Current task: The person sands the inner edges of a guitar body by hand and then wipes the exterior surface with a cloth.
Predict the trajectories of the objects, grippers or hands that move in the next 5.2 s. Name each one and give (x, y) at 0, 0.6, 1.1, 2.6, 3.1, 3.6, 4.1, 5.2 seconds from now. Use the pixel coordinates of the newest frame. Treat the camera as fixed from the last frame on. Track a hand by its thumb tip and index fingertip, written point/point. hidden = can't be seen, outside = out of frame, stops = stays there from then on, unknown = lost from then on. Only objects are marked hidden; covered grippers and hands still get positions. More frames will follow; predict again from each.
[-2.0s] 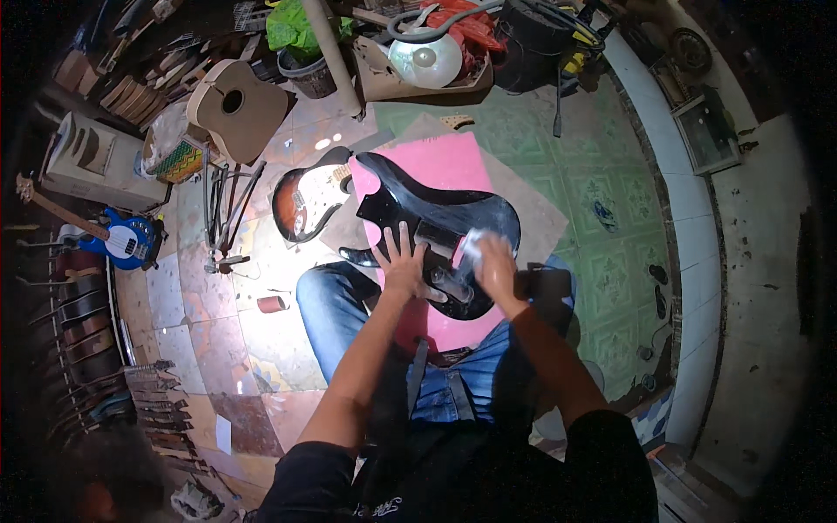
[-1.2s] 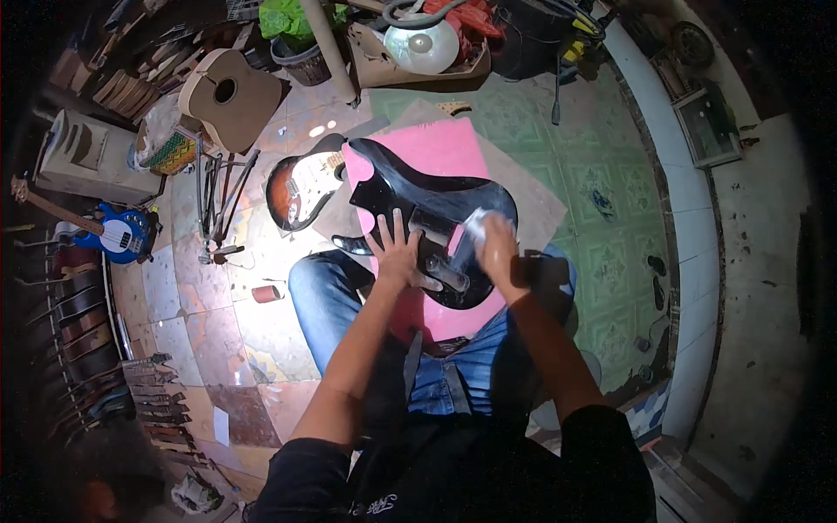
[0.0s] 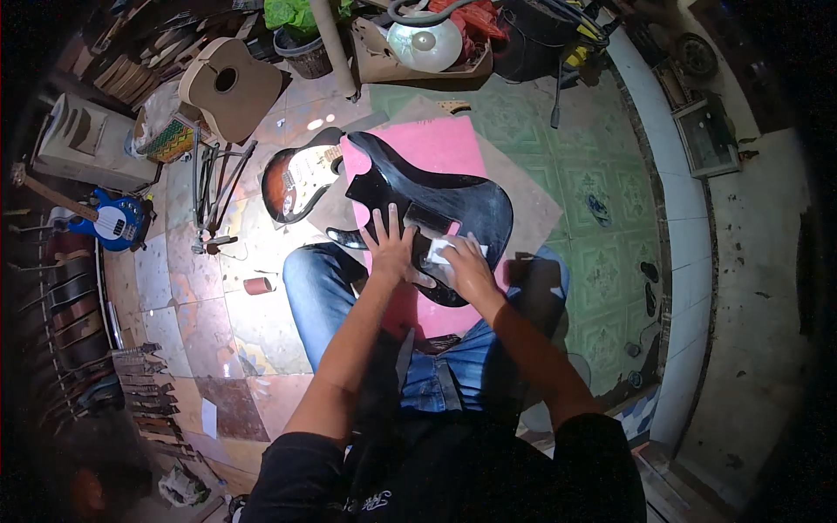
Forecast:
folded white sandpaper: (446, 251) (458, 266) (468, 273) (474, 284) (479, 282) (497, 254) (472, 274) (501, 231)
right hand: (449, 267)/(441, 253) (460, 282)/(458, 267) (472, 290)/(470, 272) (478, 300)/(478, 283) (485, 297)/(485, 281) (498, 270)/(500, 256) (474, 291)/(476, 275) (500, 249)/(505, 233)

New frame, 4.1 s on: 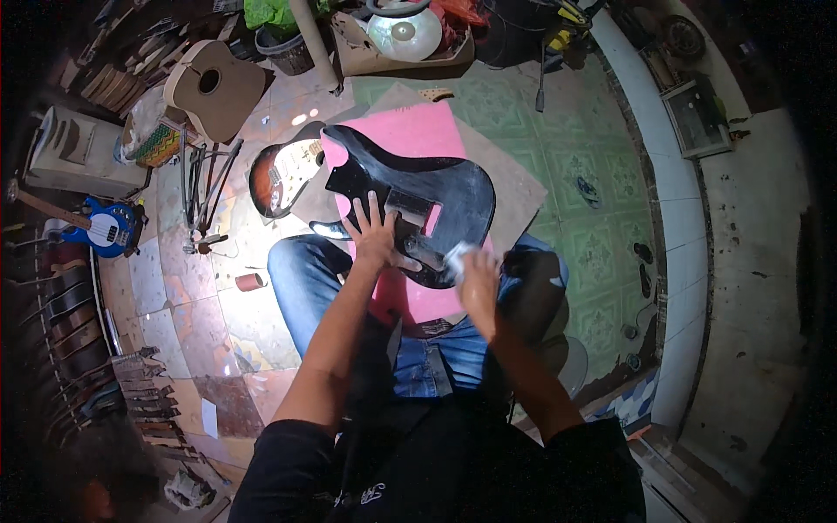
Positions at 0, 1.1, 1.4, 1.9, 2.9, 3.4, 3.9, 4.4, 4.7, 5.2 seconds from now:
folded white sandpaper: (459, 258) (488, 213) (466, 238) (475, 207) (468, 181) (429, 193) (466, 174) (475, 166) (469, 164) (468, 180)
right hand: (462, 274)/(464, 258) (487, 232)/(492, 215) (471, 249)/(473, 230) (479, 222)/(483, 202) (466, 196)/(475, 178) (429, 207)/(436, 188) (463, 190)/(473, 172) (462, 184)/(475, 168) (465, 178)/(477, 159) (466, 198)/(474, 177)

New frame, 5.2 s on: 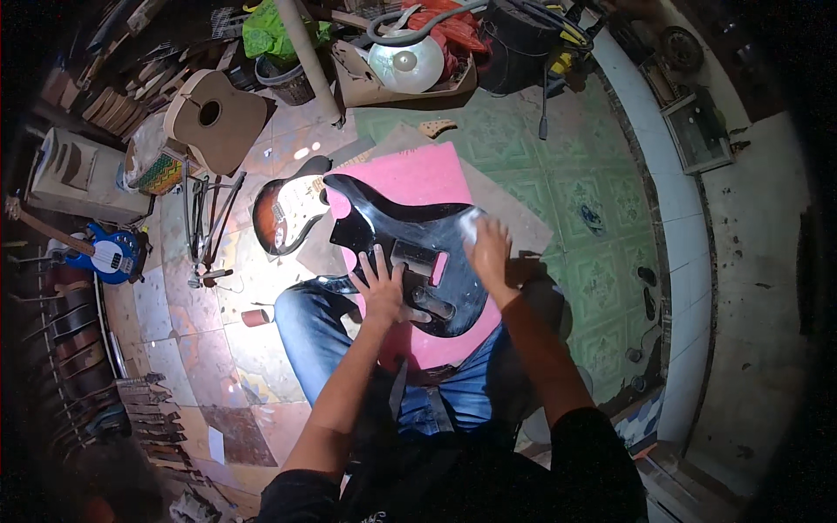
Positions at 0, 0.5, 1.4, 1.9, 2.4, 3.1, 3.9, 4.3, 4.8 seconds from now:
folded white sandpaper: (472, 224) (457, 285) (475, 296) (495, 259) (484, 271) (463, 296) (521, 274) (505, 245) (496, 272)
right hand: (470, 241)/(478, 220) (460, 303)/(462, 283) (478, 308)/(481, 294) (498, 279)/(499, 262) (486, 289)/(488, 272) (466, 312)/(465, 292) (510, 275)/(524, 266) (502, 256)/(510, 236) (494, 287)/(502, 267)

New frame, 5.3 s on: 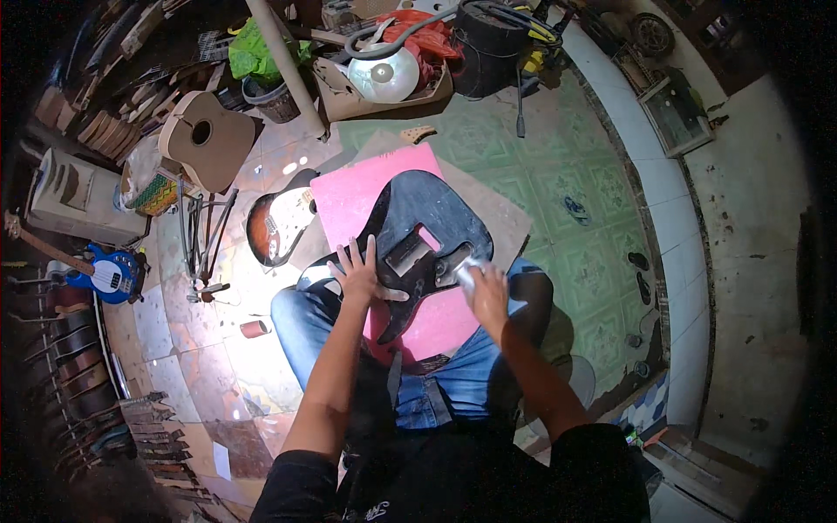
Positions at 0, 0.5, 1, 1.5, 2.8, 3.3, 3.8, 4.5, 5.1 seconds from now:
folded white sandpaper: (467, 273) (492, 250) (460, 273) (488, 251) (453, 287) (460, 279) (432, 263) (442, 249) (422, 277)
right hand: (467, 288)/(468, 266) (484, 268)/(491, 249) (464, 283)/(467, 264) (485, 265)/(492, 245) (450, 301)/(458, 284) (451, 297)/(461, 277) (431, 281)/(430, 259) (439, 270)/(443, 247) (427, 294)/(426, 271)

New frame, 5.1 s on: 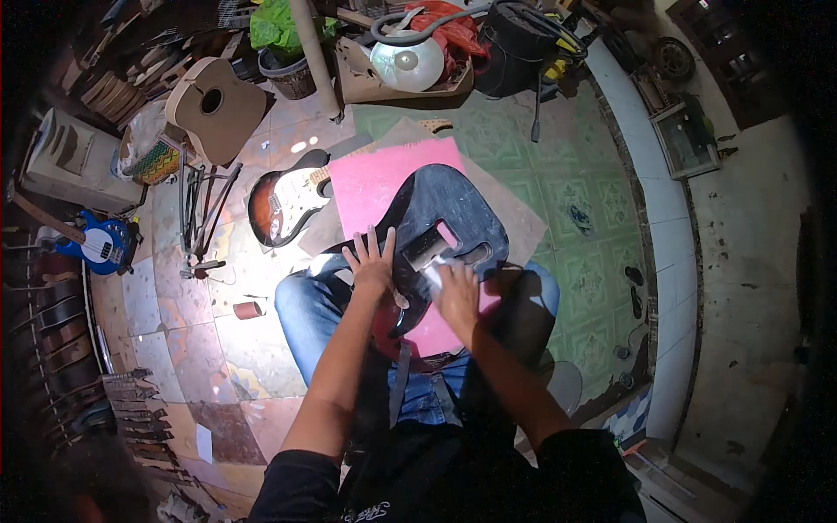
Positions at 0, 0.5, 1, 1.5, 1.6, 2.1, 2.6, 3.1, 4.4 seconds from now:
folded white sandpaper: (434, 272) (443, 261) (450, 247) (420, 286) (411, 300) (422, 301) (440, 282) (429, 299) (399, 342)
left hand: (389, 278)/(389, 228) (391, 289)/(390, 228) (383, 273)/(386, 231) (390, 287)/(388, 230) (387, 289)/(386, 230) (382, 263)/(392, 229) (390, 286)/(392, 230) (387, 276)/(392, 227) (374, 258)/(384, 228)
right hand: (437, 290)/(439, 266) (441, 278)/(446, 256) (439, 266)/(448, 243) (423, 302)/(426, 279) (418, 315)/(416, 292) (425, 322)/(422, 301) (437, 299)/(440, 279) (429, 315)/(431, 296) (410, 346)/(404, 329)

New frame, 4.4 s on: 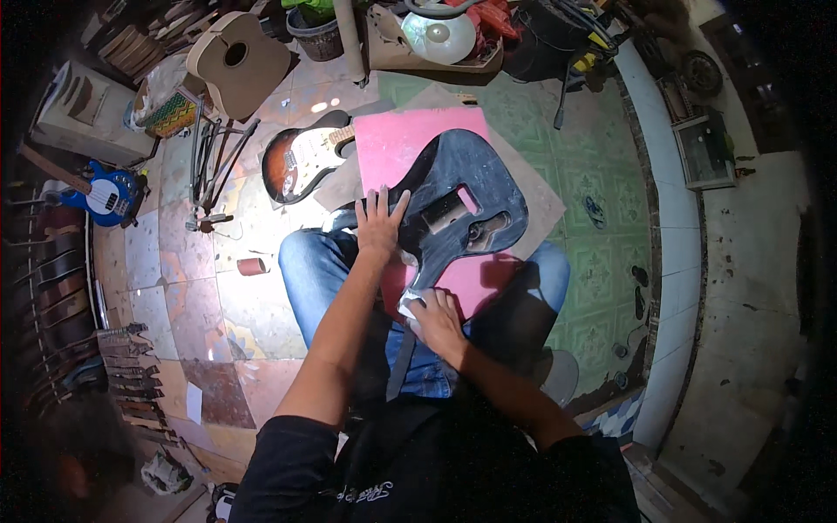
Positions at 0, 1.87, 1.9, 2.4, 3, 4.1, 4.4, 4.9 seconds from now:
folded white sandpaper: (409, 306) (473, 229) (470, 235) (469, 252) (500, 211) (416, 293) (433, 271) (440, 267)
left hand: (392, 218)/(406, 189) (392, 219)/(406, 192) (390, 220)/(404, 193) (393, 221)/(406, 192) (394, 223)/(406, 193) (396, 237)/(407, 191) (398, 231)/(410, 192) (391, 223)/(404, 190)
right hand: (420, 312)/(416, 293) (471, 250)/(474, 233) (469, 255)/(472, 238) (471, 261)/(472, 245) (495, 225)/(503, 210) (423, 306)/(416, 291) (436, 283)/(437, 266) (437, 284)/(444, 264)

